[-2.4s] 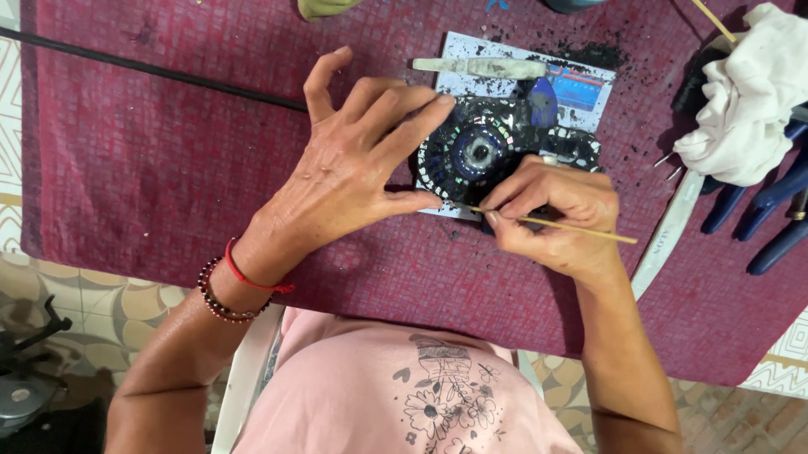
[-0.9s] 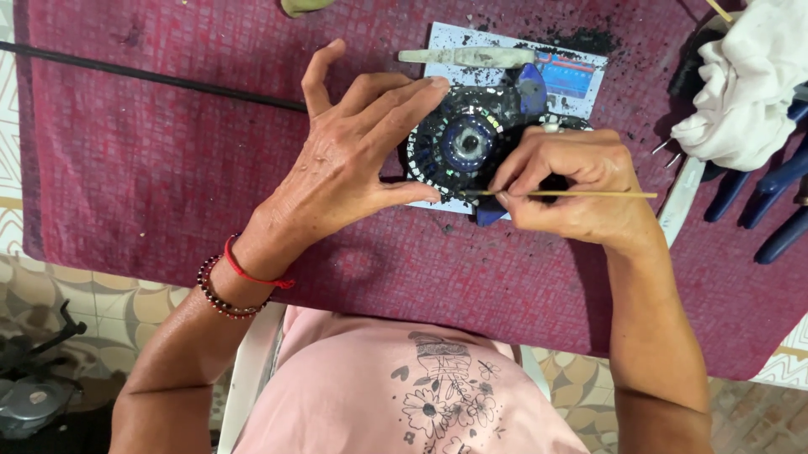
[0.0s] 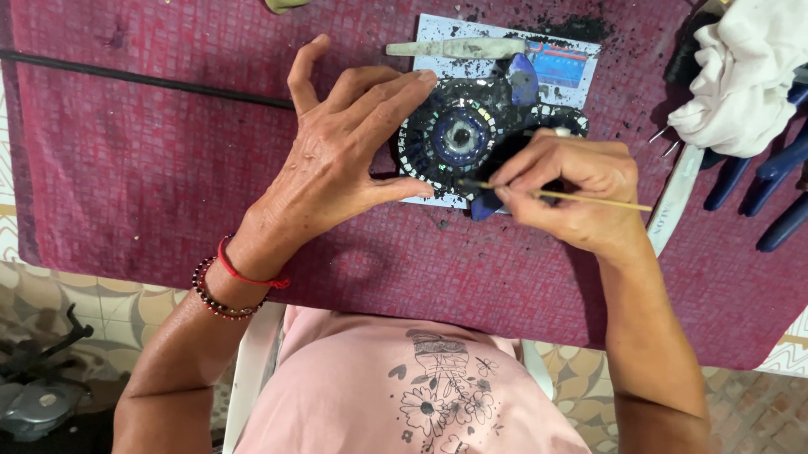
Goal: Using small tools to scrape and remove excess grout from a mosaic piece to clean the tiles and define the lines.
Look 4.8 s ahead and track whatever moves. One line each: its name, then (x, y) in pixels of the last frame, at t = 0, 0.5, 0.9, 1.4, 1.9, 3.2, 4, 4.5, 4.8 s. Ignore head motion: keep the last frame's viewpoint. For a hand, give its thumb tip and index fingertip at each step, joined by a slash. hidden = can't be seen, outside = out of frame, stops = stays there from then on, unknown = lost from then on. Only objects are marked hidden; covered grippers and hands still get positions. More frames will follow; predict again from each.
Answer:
thin wooden stick: (558, 195) (554, 198) (550, 197) (555, 201) (551, 196) (577, 193) (564, 188) (548, 213) (533, 219)

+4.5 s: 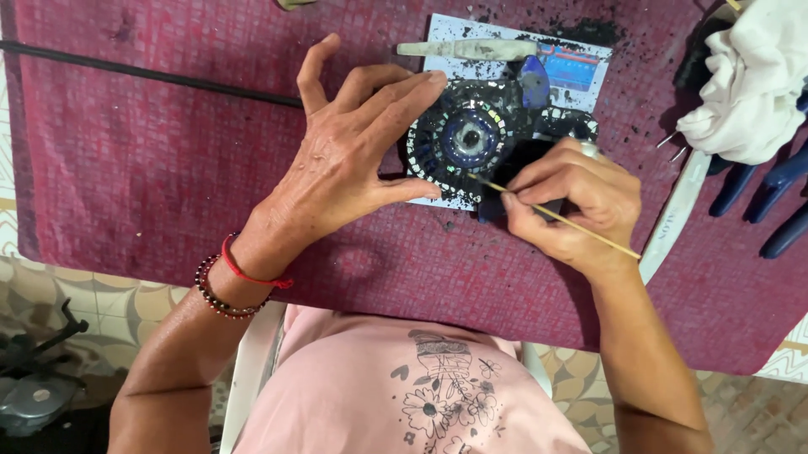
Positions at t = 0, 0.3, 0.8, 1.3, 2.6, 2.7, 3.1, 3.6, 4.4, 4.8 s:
thin wooden stick: (557, 217) (540, 223) (525, 233) (564, 220) (536, 267) (553, 254) (550, 258) (551, 269) (553, 280) (554, 273)
right hand: (496, 188)/(524, 205) (497, 190)/(518, 209) (488, 199)/(506, 217) (527, 182)/(543, 209) (517, 225)/(527, 247) (539, 215)/(541, 241) (535, 217)/(539, 243) (538, 221)/(549, 249) (531, 230)/(552, 261) (538, 225)/(551, 254)

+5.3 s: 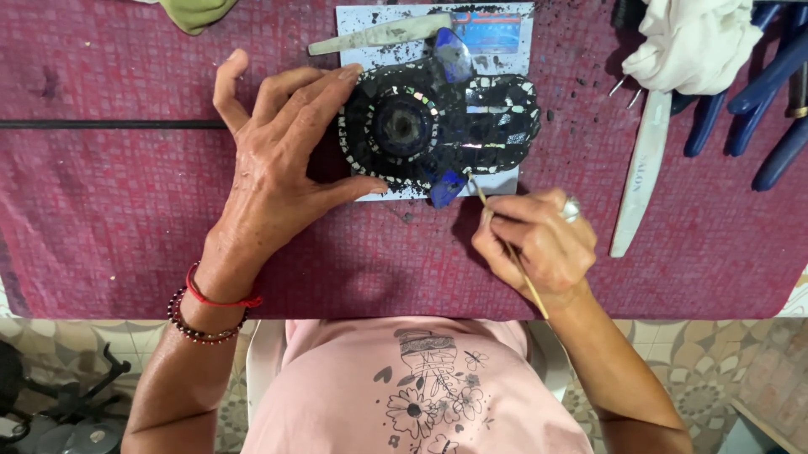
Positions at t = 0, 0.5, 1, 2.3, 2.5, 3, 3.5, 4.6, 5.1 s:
thin wooden stick: (509, 247) (513, 251) (497, 255) (548, 239) (541, 239) (530, 251) (525, 251) (628, 185) (607, 204)
left hand: (399, 180)/(354, 75) (451, 188)/(458, 188) (448, 186)/(456, 192) (475, 180)/(481, 171) (473, 181)/(479, 170) (472, 180)/(480, 171) (473, 180)/(480, 171) (493, 167)/(507, 151) (498, 162)/(511, 158)
right hand: (480, 207)/(502, 232) (487, 205)/(505, 229) (495, 209)/(502, 239) (531, 192)/(537, 221) (526, 197)/(534, 224) (524, 200)/(533, 230) (509, 204)/(524, 232) (583, 156)/(608, 173) (566, 171)/(590, 192)

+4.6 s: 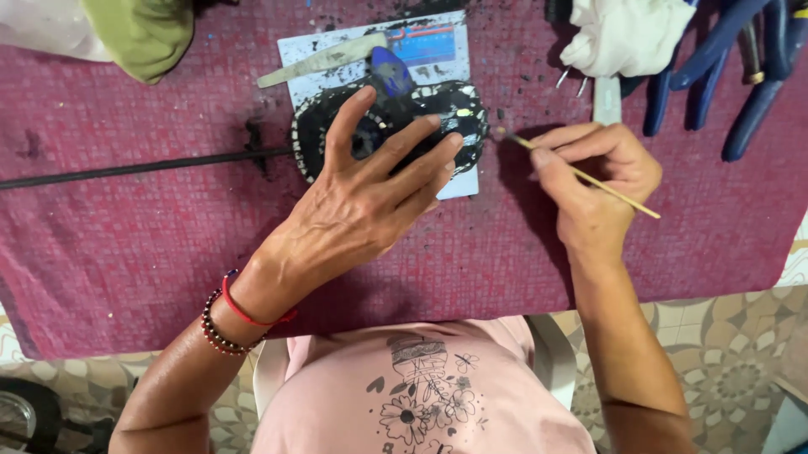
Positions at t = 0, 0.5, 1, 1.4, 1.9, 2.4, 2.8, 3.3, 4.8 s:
thin wooden stick: (578, 173) (560, 193) (560, 201) (556, 202) (555, 205) (548, 214) (545, 215) (581, 124) (578, 157)
right hand: (533, 150)/(558, 164) (518, 166)/(542, 184) (514, 174)/(542, 193) (517, 169)/(543, 189) (509, 177)/(535, 199) (497, 184)/(523, 207) (495, 187)/(521, 209) (524, 115)/(562, 119) (525, 139)/(559, 148)

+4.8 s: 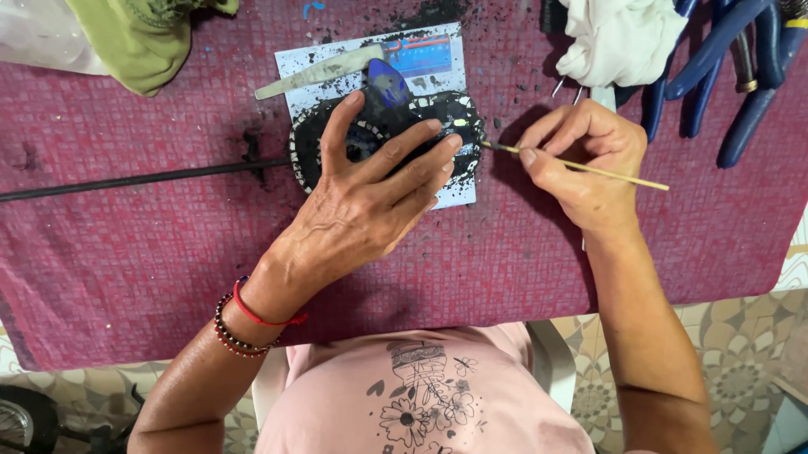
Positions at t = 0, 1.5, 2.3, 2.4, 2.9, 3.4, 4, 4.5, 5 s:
thin wooden stick: (574, 165) (575, 173) (566, 192) (573, 183) (571, 186) (570, 183) (578, 107) stops
right hand: (522, 147)/(555, 157) (520, 151)/(553, 164) (513, 168)/(539, 180) (517, 164)/(543, 176) (516, 164)/(547, 174) (515, 163)/(543, 174) (512, 105)/(549, 107) stops

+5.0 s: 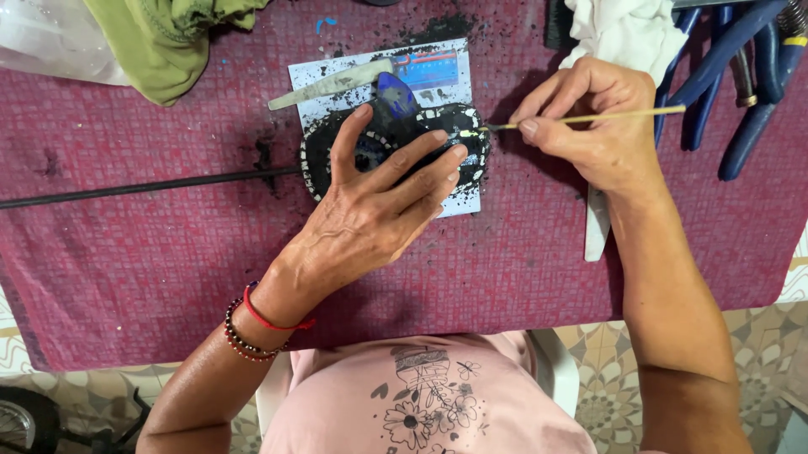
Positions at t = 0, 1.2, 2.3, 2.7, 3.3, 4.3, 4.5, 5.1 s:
thin wooden stick: (583, 119) (588, 116) (576, 131) (560, 115) (560, 117) (458, 192) (448, 194) (457, 193)
left hand: (444, 182)/(457, 170) (443, 183)/(458, 171) (444, 182)/(457, 169) (440, 183)/(456, 165) (440, 182)/(456, 167) (417, 189)/(416, 170) (408, 188)/(414, 174) (407, 186)/(413, 175)
right hand: (518, 121)/(554, 123) (524, 117)/(561, 120) (514, 126)/(548, 129) (505, 109)/(538, 110) (506, 112)/(538, 116) (455, 183)/(447, 168) (440, 188)/(452, 195) (459, 186)/(466, 201)

